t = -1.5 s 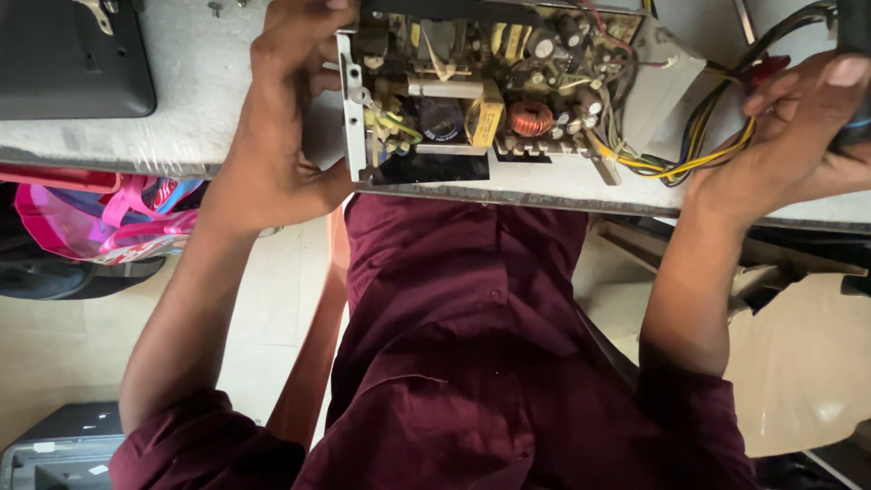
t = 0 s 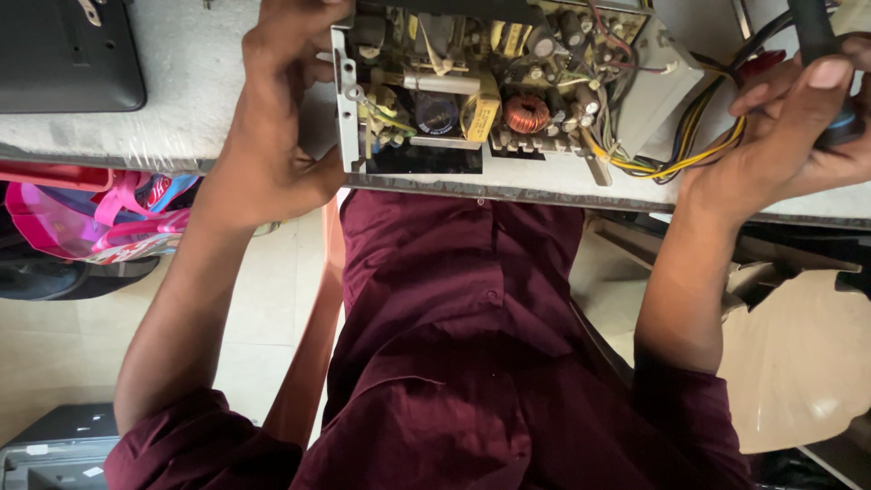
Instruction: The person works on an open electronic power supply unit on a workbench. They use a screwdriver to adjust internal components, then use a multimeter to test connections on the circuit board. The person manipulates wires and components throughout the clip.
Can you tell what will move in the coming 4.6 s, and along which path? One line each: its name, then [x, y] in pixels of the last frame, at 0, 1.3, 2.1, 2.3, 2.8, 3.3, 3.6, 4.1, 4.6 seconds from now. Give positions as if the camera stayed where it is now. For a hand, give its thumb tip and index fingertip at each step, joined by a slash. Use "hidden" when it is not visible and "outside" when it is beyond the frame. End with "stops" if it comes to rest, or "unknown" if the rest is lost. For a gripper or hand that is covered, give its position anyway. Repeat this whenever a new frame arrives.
slim black screwdriver: [817, 41] [802, 39] [798, 40] stops
left hand: [350, 147]/[321, 29] [364, 139]/[321, 21] [370, 144]/[321, 23] [373, 144]/[320, 26] [365, 145]/[320, 17] [373, 151]/[309, 20] [375, 149]/[312, 19] [362, 148]/[323, 28] [360, 145]/[327, 44]
right hand: [829, 73]/[819, 63] [811, 67]/[824, 50] stops

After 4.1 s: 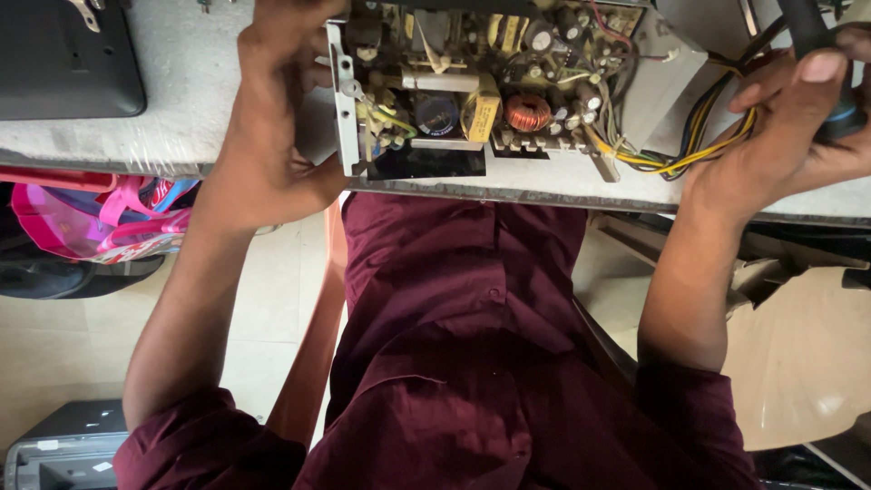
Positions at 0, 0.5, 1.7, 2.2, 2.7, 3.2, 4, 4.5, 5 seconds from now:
slim black screwdriver: [810, 37] [803, 37] [797, 42] [788, 42] [790, 42] [788, 42] [783, 40] [819, 14] outside
black plastic insulating sheet: [429, 163] [429, 165] [434, 170] [436, 174] stops
left hand: [363, 148]/[321, 28] [361, 145]/[326, 44] [375, 150]/[327, 44] [380, 157]/[323, 44] [378, 159]/[322, 39] [380, 157]/[324, 40] [378, 158]/[325, 36] [385, 163]/[326, 38] [391, 167]/[329, 41]
right hand: [823, 66]/[820, 49] [817, 68]/[818, 55] [809, 68]/[814, 56] [801, 66]/[815, 55] [801, 68]/[815, 57] [799, 68]/[817, 56] [793, 70]/[826, 53] [823, 34]/[821, 45] [745, 27]/[748, 32]

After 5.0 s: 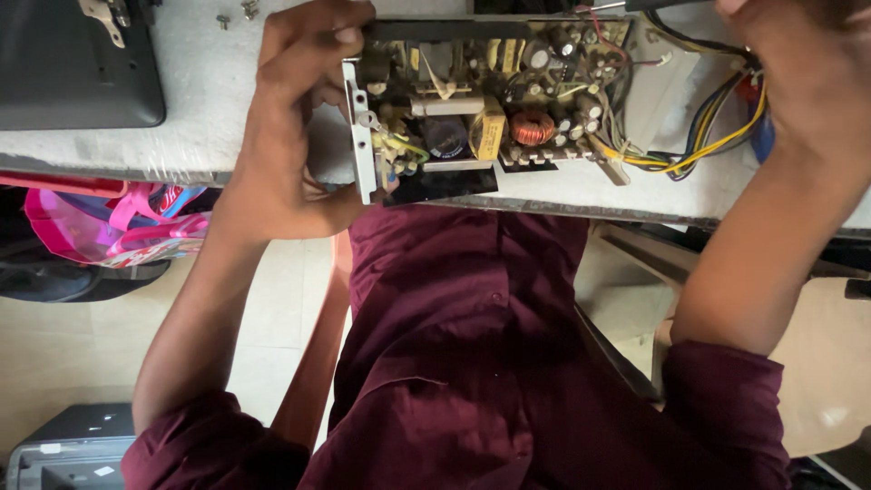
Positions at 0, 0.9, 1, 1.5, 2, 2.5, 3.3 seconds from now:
open power supply unit: [508, 103] [513, 103] [510, 105] [507, 102] [506, 101] [506, 100] [505, 78]
black plastic insulating sheet: [442, 184] [447, 183] [446, 184] [444, 182] [445, 184] [446, 186] [448, 164]
left hand: [397, 172]/[340, 53] [405, 175]/[344, 51] [403, 176]/[342, 52] [402, 176]/[339, 51] [396, 181]/[337, 44] [397, 182]/[339, 45] [394, 163]/[332, 10]
right hand: [741, 38]/[744, 43] outside/[737, 9] [730, 12]/[732, 22] [705, 20]/[710, 30] [723, 13]/[724, 27] [743, 22]/[738, 40] [845, 116]/[807, 115]

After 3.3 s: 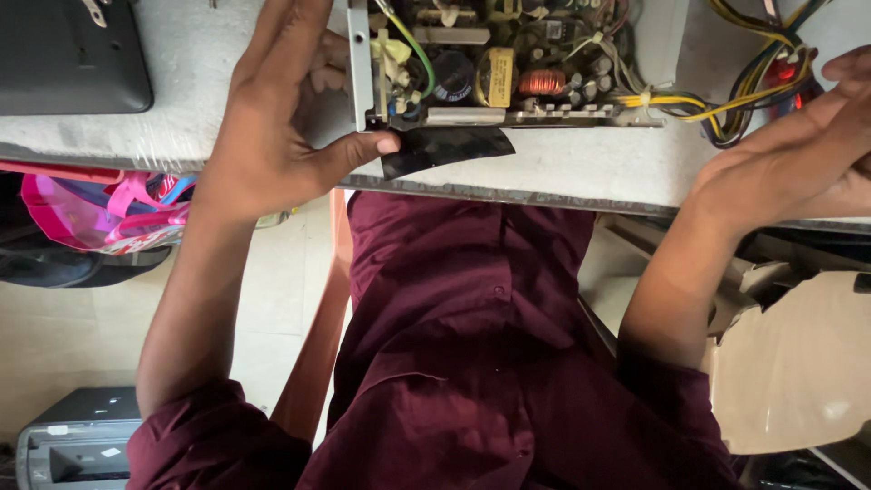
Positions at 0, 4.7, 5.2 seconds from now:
left hand: [391, 148]/outside [414, 194]/outside [412, 202]/outside

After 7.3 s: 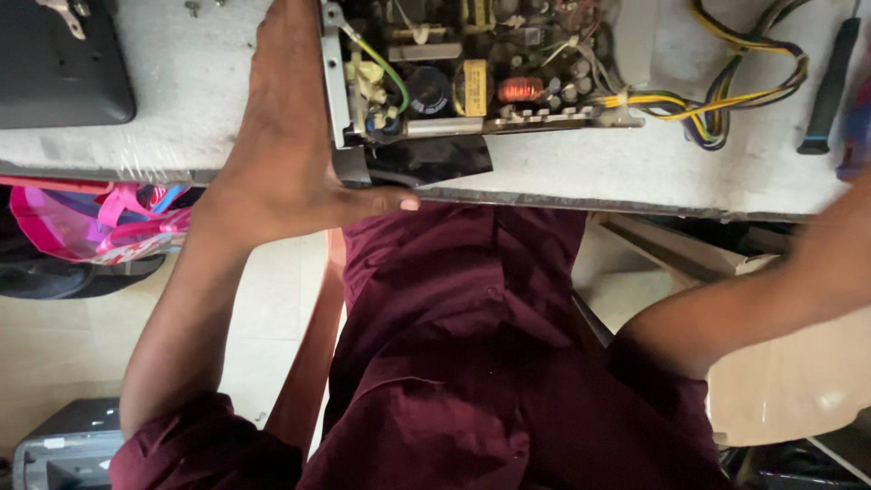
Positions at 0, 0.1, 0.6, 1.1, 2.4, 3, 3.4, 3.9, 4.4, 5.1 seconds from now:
black plastic insulating sheet: [431, 159] [431, 159] [431, 159] [409, 156] [413, 155] [413, 163] [408, 165] [408, 166] hidden hidden
left hand: [401, 208]/outside [402, 208]/outside [405, 211]/outside [378, 159]/outside [357, 138]/[299, 57] [368, 159]/[297, 13] [378, 155]/outside [374, 156]/outside [377, 175]/outside [444, 145]/outside
right hand: [742, 112]/[756, 118] [640, 125]/[650, 134] [430, 157]/[451, 124] [422, 148]/[464, 116] [441, 152]/[467, 122] [420, 176]/[458, 122] [424, 154]/[455, 122] [439, 164]/[458, 125] [545, 149]/[683, 3] [583, 147]/outside

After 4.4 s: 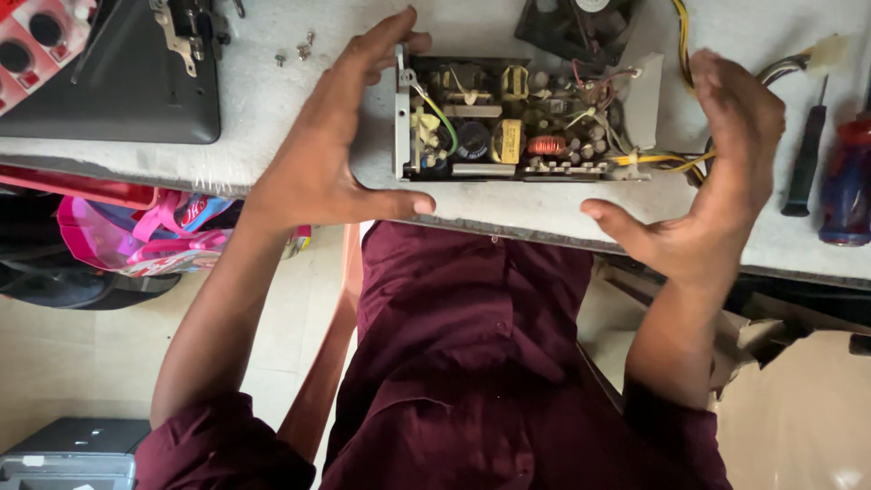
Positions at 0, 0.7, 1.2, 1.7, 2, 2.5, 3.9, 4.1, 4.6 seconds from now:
left hand: [429, 207]/[398, 23] [496, 186]/[480, 14] [560, 176]/[602, 68] [560, 173]/[589, 83] [558, 154]/[587, 126] [549, 173]/[549, 172] [511, 221]/[529, 212] [510, 228]/[525, 216] [515, 219]/[522, 223]
right hand: [578, 196]/[702, 92] [608, 198]/[673, 42] [606, 199]/[670, 50] [608, 200]/[678, 53] [676, 185]/[713, 73] [701, 179]/[704, 91] [633, 208]/[653, 195] [585, 232]/[601, 197] [576, 216]/[589, 200]

